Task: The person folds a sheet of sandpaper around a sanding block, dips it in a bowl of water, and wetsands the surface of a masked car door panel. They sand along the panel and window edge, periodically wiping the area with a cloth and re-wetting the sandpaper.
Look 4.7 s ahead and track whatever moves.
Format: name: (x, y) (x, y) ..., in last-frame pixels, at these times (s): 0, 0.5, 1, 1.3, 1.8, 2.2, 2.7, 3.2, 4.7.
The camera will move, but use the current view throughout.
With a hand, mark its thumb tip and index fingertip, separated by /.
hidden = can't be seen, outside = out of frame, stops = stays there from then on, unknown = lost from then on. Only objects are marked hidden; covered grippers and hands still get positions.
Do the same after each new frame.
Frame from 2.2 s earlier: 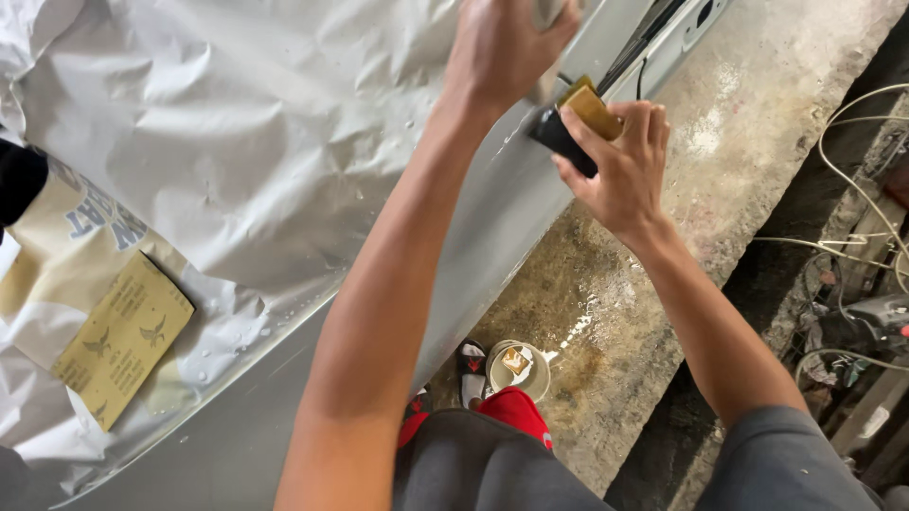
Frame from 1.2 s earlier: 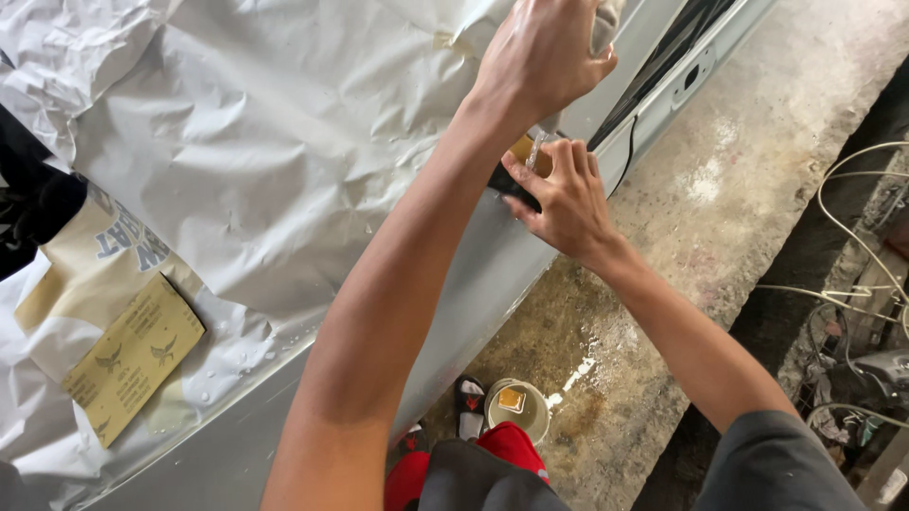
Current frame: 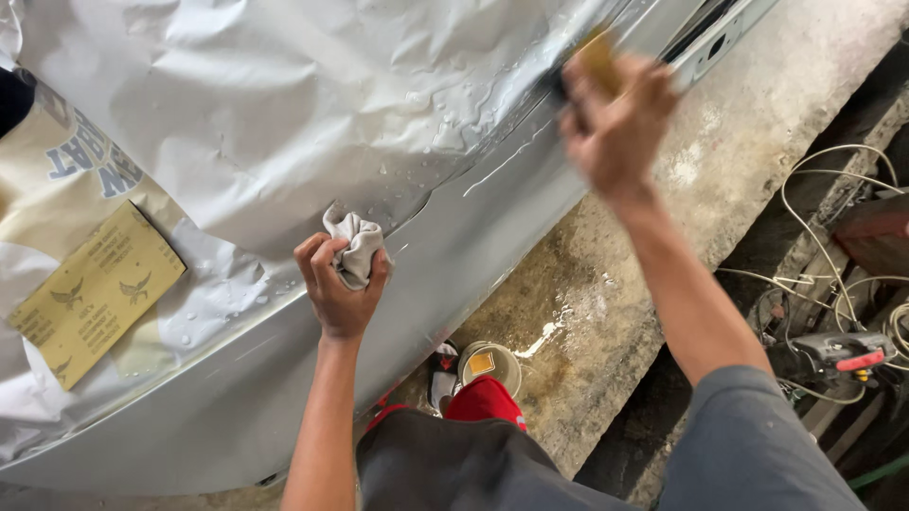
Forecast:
black sanding block wrapped in yellow sandpaper: (588, 74) (593, 71) (600, 81) (651, 138) (642, 115) (602, 110) (601, 101) (596, 89) (557, 135)
crumpled white cloth: (355, 246) (363, 241) (457, 182) (462, 177) (460, 177) (464, 178) (466, 182) (462, 186) (452, 188)
left hand: (382, 252)/(340, 242) (387, 241)/(349, 232) (475, 195)/(446, 175) (480, 192)/(453, 171) (479, 192)/(453, 169) (482, 194)/(457, 170) (485, 204)/(458, 177) (486, 206)/(459, 180) (475, 206)/(448, 181)
right hand: (564, 112)/(570, 74) (583, 108)/(582, 69) (594, 116)/(614, 67) (702, 120)/(634, 93) (626, 141)/(635, 105) (584, 140)/(611, 92) (581, 128)/(599, 80) (582, 136)/(603, 92) (553, 159)/(574, 112)

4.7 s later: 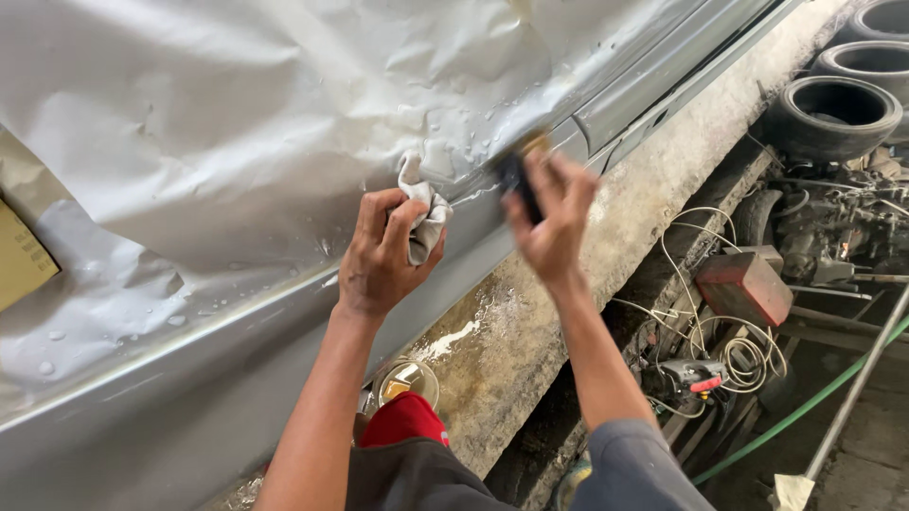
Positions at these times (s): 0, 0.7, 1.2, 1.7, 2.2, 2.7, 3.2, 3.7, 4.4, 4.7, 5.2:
black sanding block wrapped in yellow sandpaper: (521, 170) (496, 188) (501, 186) (537, 170) (476, 187) (433, 213) (489, 139) (494, 109) (415, 218) (437, 197) (395, 234)
crumpled white cloth: (422, 210) (417, 213) (406, 214) (379, 218) (355, 210) (566, 97) (561, 73) (313, 222) (271, 243) (268, 249) (296, 223)
left hand: (440, 231)/(420, 204) (431, 234)/(413, 207) (421, 236)/(402, 206) (395, 235)/(371, 206) (377, 215)/(352, 191) (571, 109)/(576, 83) (558, 98)/(564, 68) (319, 240)/(314, 215) (277, 265)/(263, 238) (277, 265)/(264, 238) (306, 237)/(292, 210)
right hand: (515, 193)/(540, 151) (500, 202)/(521, 159) (484, 213)/(502, 176) (489, 207)/(524, 188) (439, 203)/(489, 188) (423, 190)/(474, 179) (447, 149)/(498, 146) (439, 135)/(494, 135) (396, 203)/(462, 194) (409, 193)/(472, 185) (380, 215)/(442, 198)

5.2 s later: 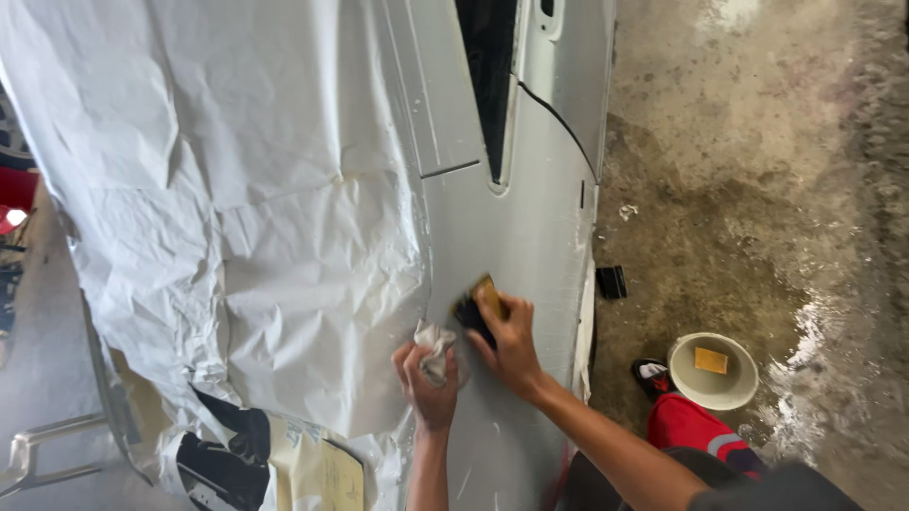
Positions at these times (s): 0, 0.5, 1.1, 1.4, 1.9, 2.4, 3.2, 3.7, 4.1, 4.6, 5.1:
black sanding block wrapped in yellow sandpaper: (479, 308) (486, 300) (450, 170) (474, 287) (454, 218) (481, 171) (477, 181) (516, 178) (531, 227) (543, 121) (534, 125)
crumpled white cloth: (435, 352) (433, 337) (432, 334) (433, 335) (436, 337) (439, 335) (429, 337) (426, 342) (428, 345) (439, 350) (461, 218)
left hand: (449, 352)/(424, 349) (450, 335)/(422, 331) (445, 335)/(418, 330) (445, 334)/(420, 329) (445, 336)/(421, 329) (446, 332)/(423, 326) (436, 338)/(412, 331) (432, 343)/(407, 334) (436, 345)/(410, 338) (446, 351)/(420, 343) (471, 239)/(449, 222)
right hand: (464, 304)/(477, 260) (474, 300)/(487, 255) (445, 225)/(459, 183) (460, 295)/(464, 251) (449, 250)/(457, 208) (459, 189)/(482, 154) (466, 216)/(489, 176) (498, 206)/(520, 169) (515, 248)/(522, 212) (529, 145)/(543, 113) (516, 152)/(532, 126)

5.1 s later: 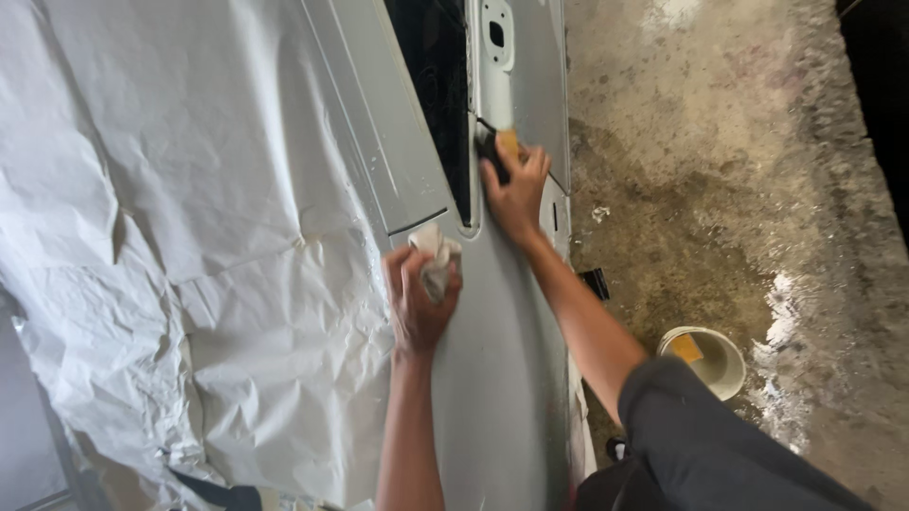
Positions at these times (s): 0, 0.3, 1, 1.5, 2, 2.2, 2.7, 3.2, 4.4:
black sanding block wrapped in yellow sandpaper: (498, 152) (495, 182) (500, 231) (497, 215) (485, 142) (517, 178) (496, 148) (512, 164) (520, 168)
crumpled white cloth: (436, 260) (437, 252) (434, 252) (437, 250) (438, 252) (441, 253) (443, 251) (449, 247) (450, 246)
left hand: (449, 279)/(424, 267) (451, 255)/(429, 243) (451, 255)/(427, 242) (451, 253)/(428, 240) (452, 255)/(429, 242) (454, 257)/(430, 244) (459, 253)/(435, 240) (463, 251)/(441, 239) (465, 250)/(443, 236)
right hand: (483, 180)/(496, 153) (487, 202)/(486, 167) (500, 230)/(489, 199) (500, 229)/(488, 198) (505, 187)/(494, 156) (510, 189)/(498, 158) (509, 180)/(495, 149) stops

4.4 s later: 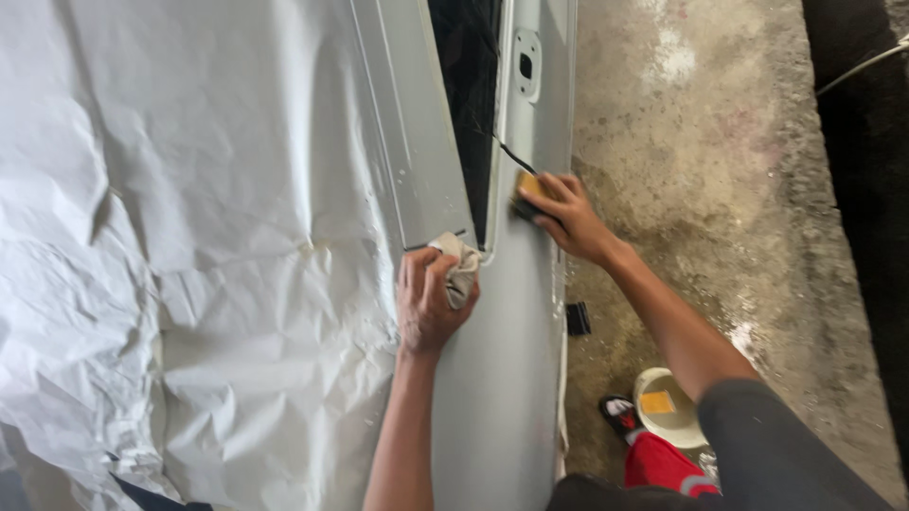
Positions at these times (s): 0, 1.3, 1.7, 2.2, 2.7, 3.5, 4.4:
black sanding block wrapped in yellow sandpaper: (528, 197) (515, 204) (515, 216) (505, 181) (518, 214) (513, 247) (515, 187)
right hand: (523, 209)/(506, 178) (515, 218)/(503, 187) (512, 216)/(499, 184) (514, 219)/(500, 187) (514, 214)/(496, 185) (512, 249)/(491, 222) (510, 230)/(510, 193)

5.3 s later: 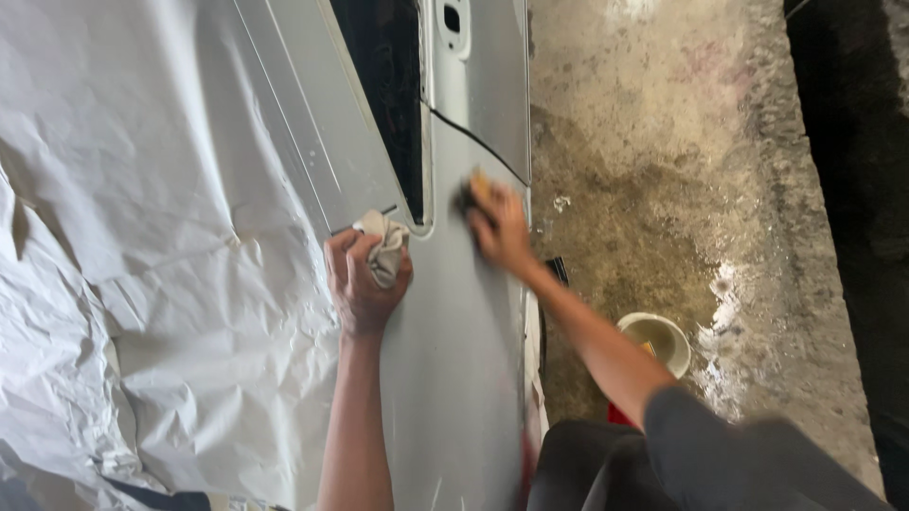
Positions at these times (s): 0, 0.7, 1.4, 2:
black sanding block wrapped in yellow sandpaper: (473, 196) (472, 273) (435, 299) (429, 422)
crumpled white cloth: (385, 244) (388, 169) (371, 484) outside
left hand: (399, 249)/(373, 235) (398, 158)/(371, 150) (381, 471)/(360, 475) outside
right hand: (466, 220)/(466, 182) (456, 286)/(461, 245) (441, 322)/(428, 303) (434, 430)/(407, 424)

